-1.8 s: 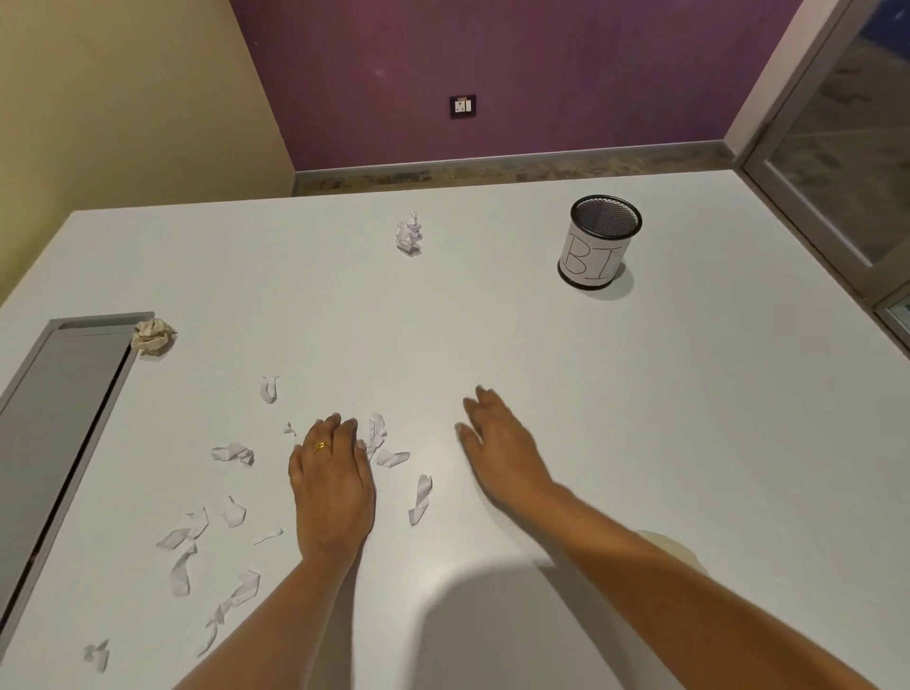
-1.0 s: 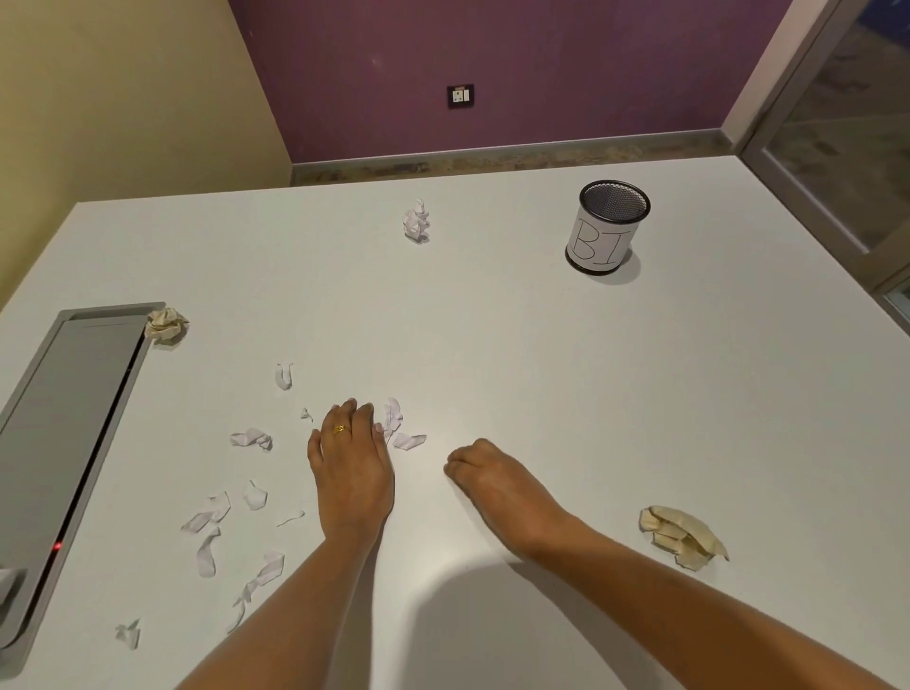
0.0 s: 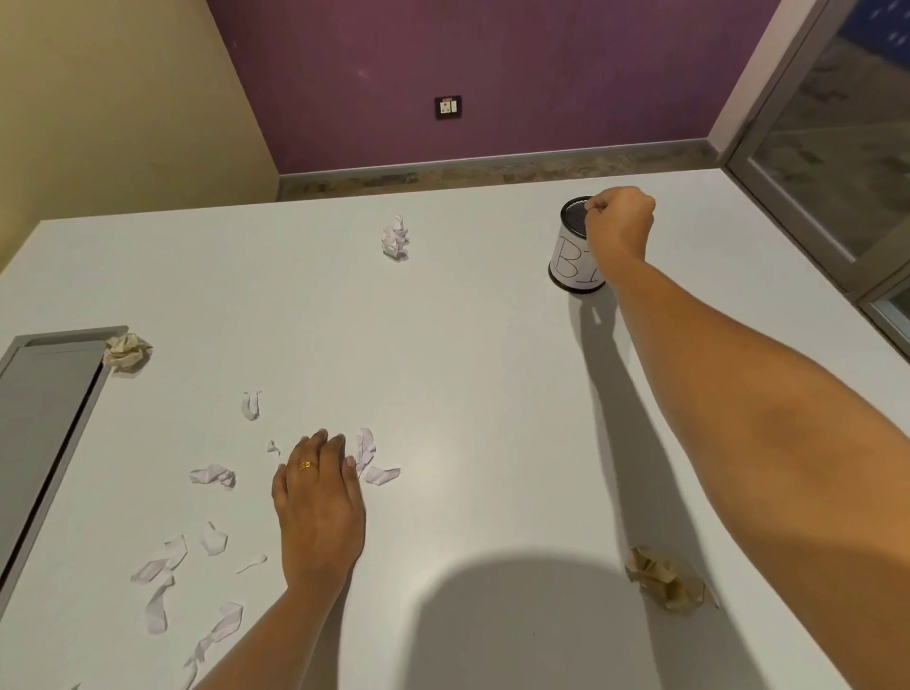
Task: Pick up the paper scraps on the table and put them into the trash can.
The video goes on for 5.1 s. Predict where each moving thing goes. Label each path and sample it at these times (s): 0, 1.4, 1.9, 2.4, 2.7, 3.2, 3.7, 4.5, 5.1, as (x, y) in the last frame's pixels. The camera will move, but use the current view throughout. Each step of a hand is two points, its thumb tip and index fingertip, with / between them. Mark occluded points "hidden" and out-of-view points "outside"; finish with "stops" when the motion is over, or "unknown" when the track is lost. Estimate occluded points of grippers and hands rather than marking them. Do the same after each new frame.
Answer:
crinkled white paper scrap: (365, 447) (364, 450) (370, 442) (480, 325) (562, 244) (588, 216) hidden hidden hidden
left hand: (339, 468)/(335, 450) (348, 478)/(375, 421) (371, 441)/(378, 437) (483, 330)/(483, 323) (561, 249)/(558, 245) (592, 214)/(572, 196) (516, 284)/(514, 276) (331, 453)/(340, 438) (287, 433)/(259, 393)
right hand: (609, 213)/(592, 204) (505, 381)/(495, 366) (506, 384)/(496, 371) (504, 385)/(497, 371) (501, 384)/(496, 368) (505, 385)/(498, 377) (502, 388)/(496, 374) (381, 488)/(375, 463) (378, 484)/(362, 475)

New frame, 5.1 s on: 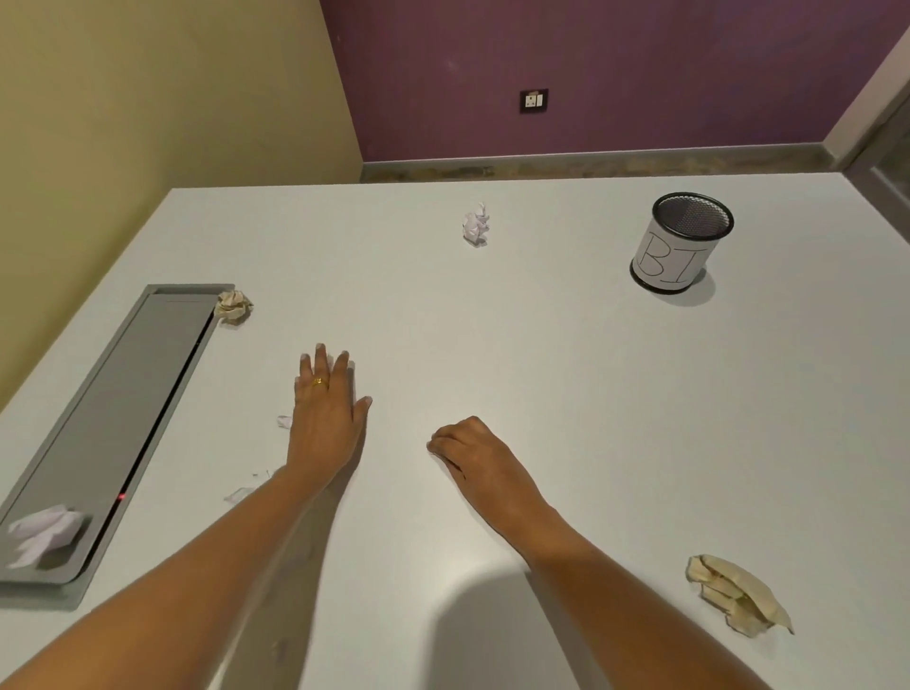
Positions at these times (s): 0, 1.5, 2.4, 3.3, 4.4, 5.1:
left hand: (362, 395)/(341, 356) (588, 249)/(601, 250) (644, 217)/(662, 204) (327, 604)/(353, 587) outside outside
right hand: (440, 454)/(426, 444) (652, 284)/(629, 277) (733, 219)/(713, 205) (447, 585)/(429, 580) outside/(198, 653) outside

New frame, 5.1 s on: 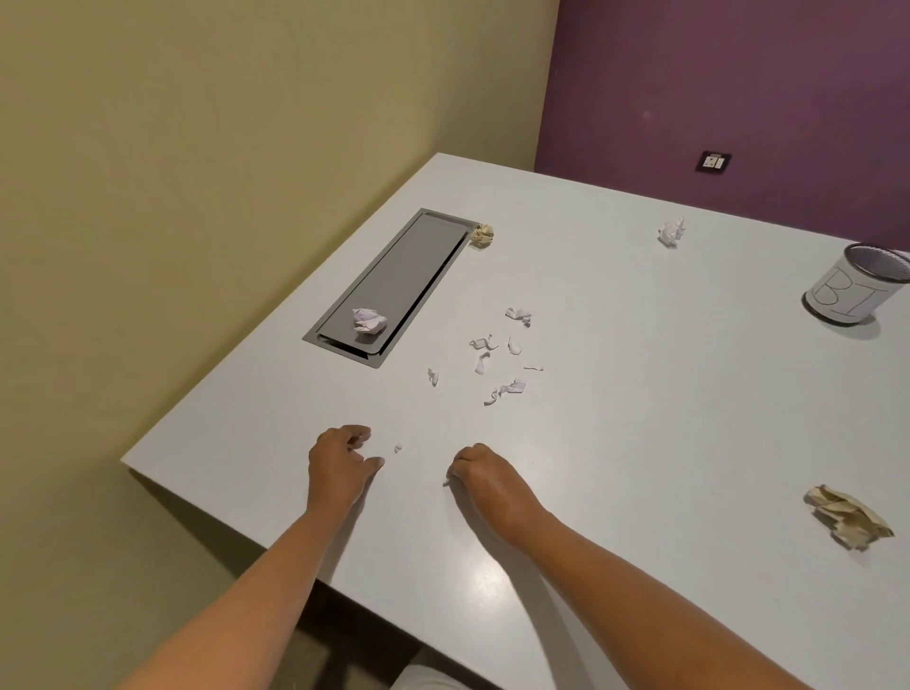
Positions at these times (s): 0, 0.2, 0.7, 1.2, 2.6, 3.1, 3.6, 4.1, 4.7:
bunch of white paper scraps: (448, 481) (464, 469) (493, 462) hidden (875, 263) hidden hidden hidden hidden
left hand: (379, 461)/(367, 434) (397, 459)/(393, 449) (439, 459)/(448, 457) (406, 447)/(419, 447) (656, 356)/(651, 352) (655, 355)/(650, 350) (641, 376)/(644, 355) (567, 424)/(576, 405) (426, 428)/(407, 402)
right hand: (461, 470)/(455, 471) (480, 463)/(468, 466) (498, 465)/(491, 452) (483, 465)/(476, 470) (899, 261)/(884, 263) outside/(904, 246) (803, 321)/(783, 316) (610, 399)/(609, 383) (492, 398)/(504, 374)

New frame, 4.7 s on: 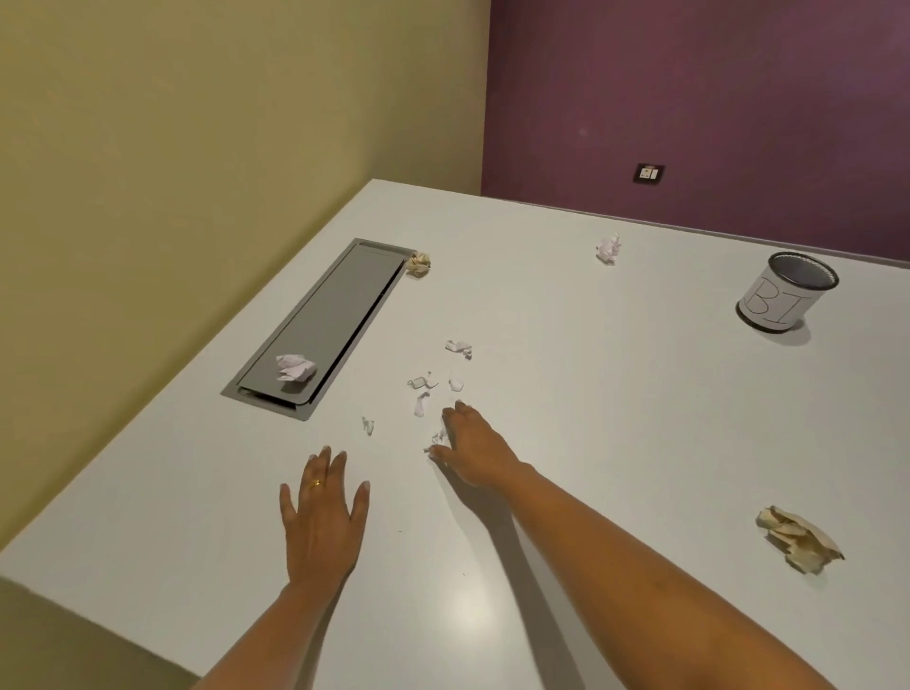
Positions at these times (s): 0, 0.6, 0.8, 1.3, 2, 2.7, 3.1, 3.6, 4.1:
long twisted white paper scrap: (437, 440) (426, 462) (454, 457) (521, 444) (734, 356) (793, 260) hidden hidden hidden
curved white paper strip: (421, 404) (418, 440) (428, 439) stops
left hand: (361, 484)/(340, 456) (363, 483)/(340, 456) (362, 483)/(340, 460) (409, 471)/(402, 451) (584, 394)/(579, 375) (604, 374)/(586, 368) (606, 373)/(587, 367) (592, 384)/(586, 365) (574, 420)/(573, 391)
right hand: (432, 444)/(445, 414) (446, 453)/(433, 456) (462, 456)/(451, 470) (537, 448)/(537, 458) (753, 356)/(737, 355) (820, 265)/(803, 258) (821, 271)/(817, 253) (817, 279)/(806, 271) (699, 392)/(703, 406)

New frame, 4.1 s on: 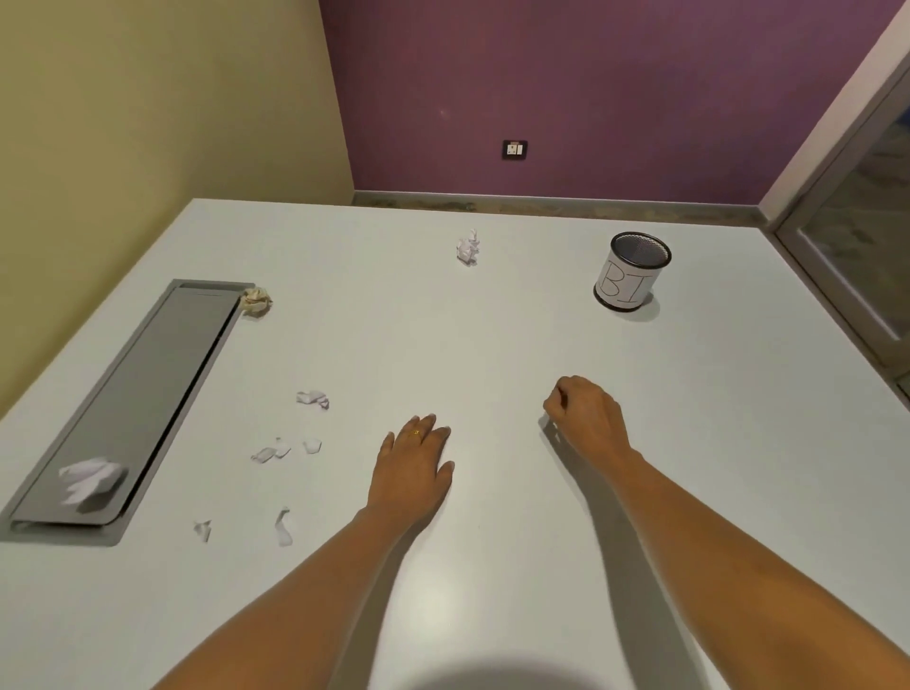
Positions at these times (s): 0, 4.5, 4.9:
left hand: (447, 455)/(445, 421) (310, 484)/(323, 475) (409, 440)/(413, 448)
right hand: (564, 397)/(569, 412) (429, 476)/(434, 480) (527, 412)/(508, 415)

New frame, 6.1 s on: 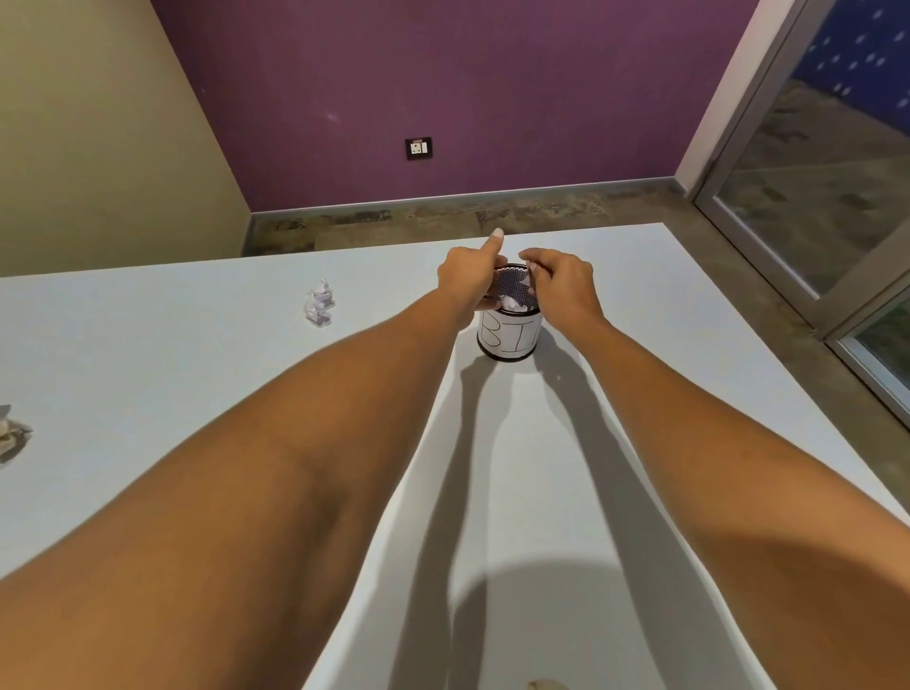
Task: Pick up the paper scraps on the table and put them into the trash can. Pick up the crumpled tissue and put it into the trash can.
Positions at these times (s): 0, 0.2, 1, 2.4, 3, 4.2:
left hand: (500, 232)/(505, 266) (491, 227)/(501, 265) (404, 550)/(406, 544) outside outside (351, 489)/(318, 450)
right hand: (539, 262)/(523, 254) (545, 269)/(528, 257) (536, 482)/(515, 472) outside outside (473, 335)/(496, 400)

